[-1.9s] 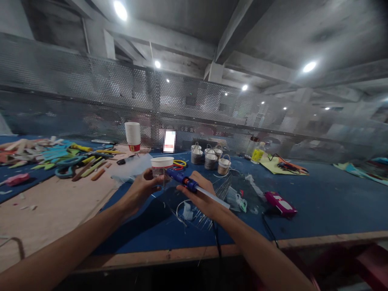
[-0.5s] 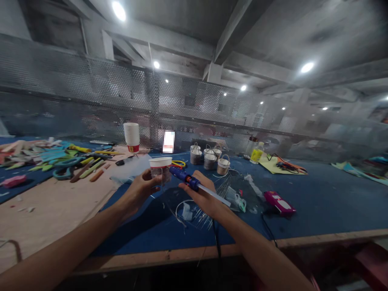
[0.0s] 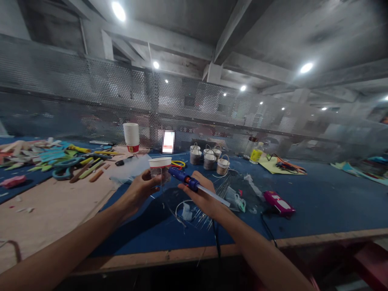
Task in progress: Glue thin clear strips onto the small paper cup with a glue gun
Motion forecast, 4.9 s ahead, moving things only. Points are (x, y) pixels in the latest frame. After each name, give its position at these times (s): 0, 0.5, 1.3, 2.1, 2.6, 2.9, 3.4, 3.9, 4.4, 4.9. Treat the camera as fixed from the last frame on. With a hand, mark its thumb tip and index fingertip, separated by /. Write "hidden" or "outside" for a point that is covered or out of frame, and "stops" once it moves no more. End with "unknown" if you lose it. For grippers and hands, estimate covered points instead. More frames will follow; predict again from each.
blue glue gun: (186, 179) (186, 178) (188, 177) (190, 174) (191, 174) (191, 174) (191, 174) (192, 173) (190, 175) (187, 178)
right hand: (181, 186)/(190, 189) (181, 185)/(191, 189) (182, 183)/(191, 188) (183, 181)/(193, 184) (184, 181)/(191, 183) (184, 180)/(190, 182) (183, 180)/(188, 181) (185, 178)/(186, 177) (183, 181)/(186, 181) (181, 183)/(184, 185)

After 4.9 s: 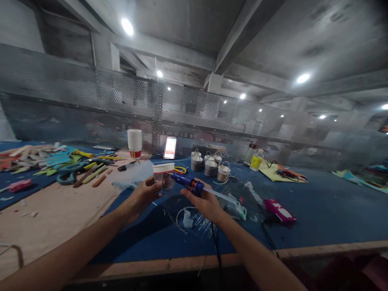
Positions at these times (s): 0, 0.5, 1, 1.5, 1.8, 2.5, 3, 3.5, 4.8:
blue glue gun: (189, 184) (193, 180) (177, 198) stops
thin clear strip: hidden (166, 198) (171, 183) (174, 179) (175, 178) (176, 177) stops
left hand: (166, 180)/(168, 176) (166, 178)/(163, 175) (168, 182)/(158, 175) (169, 181)/(160, 176) (171, 181)/(165, 177) (171, 182)/(170, 176) (170, 183)/(173, 176) stops
right hand: (183, 189)/(185, 191) (196, 187)/(198, 180) (171, 183)/(173, 184) (174, 177)/(175, 182) (178, 176)/(177, 181) (180, 176)/(179, 181) stops

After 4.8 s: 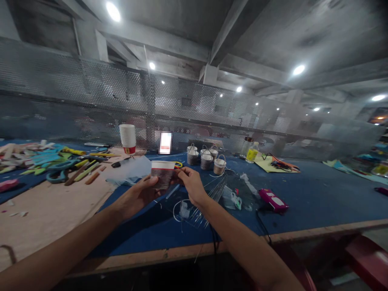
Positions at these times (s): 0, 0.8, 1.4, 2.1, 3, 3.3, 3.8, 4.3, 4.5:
thin clear strip: (174, 171) (176, 171) (175, 171) (176, 170) (169, 175) (167, 176) (173, 173) stops
left hand: (161, 176)/(170, 172) (164, 175)/(170, 171) (167, 179)/(172, 172) stops
right hand: (174, 169)/(176, 175) (176, 170)/(176, 175) (175, 170)/(174, 176) (176, 170)/(176, 176) (170, 173)/(170, 176) (169, 175)/(168, 179) (175, 171)/(174, 175) stops

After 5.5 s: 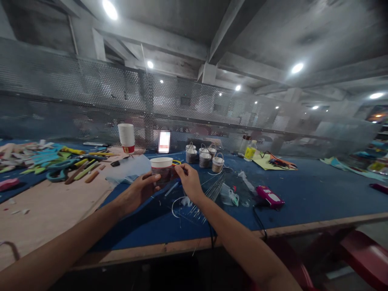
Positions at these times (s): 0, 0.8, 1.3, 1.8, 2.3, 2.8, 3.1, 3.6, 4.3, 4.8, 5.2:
blue glue gun: (172, 189) (172, 189) (186, 177) (186, 178) (195, 160) (180, 179) stops
thin clear strip: (174, 167) (159, 183) (156, 178) (156, 179) (155, 179) (158, 180) (158, 181) hidden hidden hidden hidden
left hand: (163, 175)/(169, 168) (164, 176)/(163, 169) stops
right hand: (176, 166)/(174, 171) (158, 184)/(160, 185) (185, 172)/(186, 170) (190, 184)/(193, 179) (194, 166)/(193, 164) (177, 185)/(185, 190) (176, 185)/(186, 190) (174, 188)/(183, 192) stops

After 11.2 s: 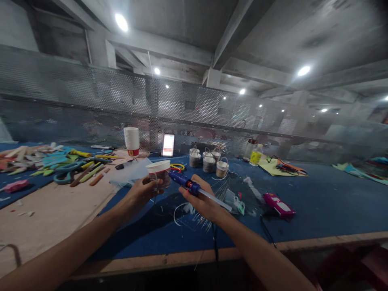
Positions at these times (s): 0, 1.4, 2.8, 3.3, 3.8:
blue glue gun: (186, 183) (189, 178) (171, 194) stops
thin clear strip: (156, 185) (152, 185) (166, 177) (172, 175) (172, 176)
left hand: (166, 179)/(167, 174) (162, 179)/(167, 172) (166, 182)/(152, 173) (169, 181)/(164, 175) (168, 180)/(165, 174)
right hand: (181, 189)/(192, 194) (183, 184)/(190, 187) (165, 176)/(168, 177) (172, 172)/(173, 174) (173, 173)/(174, 175)

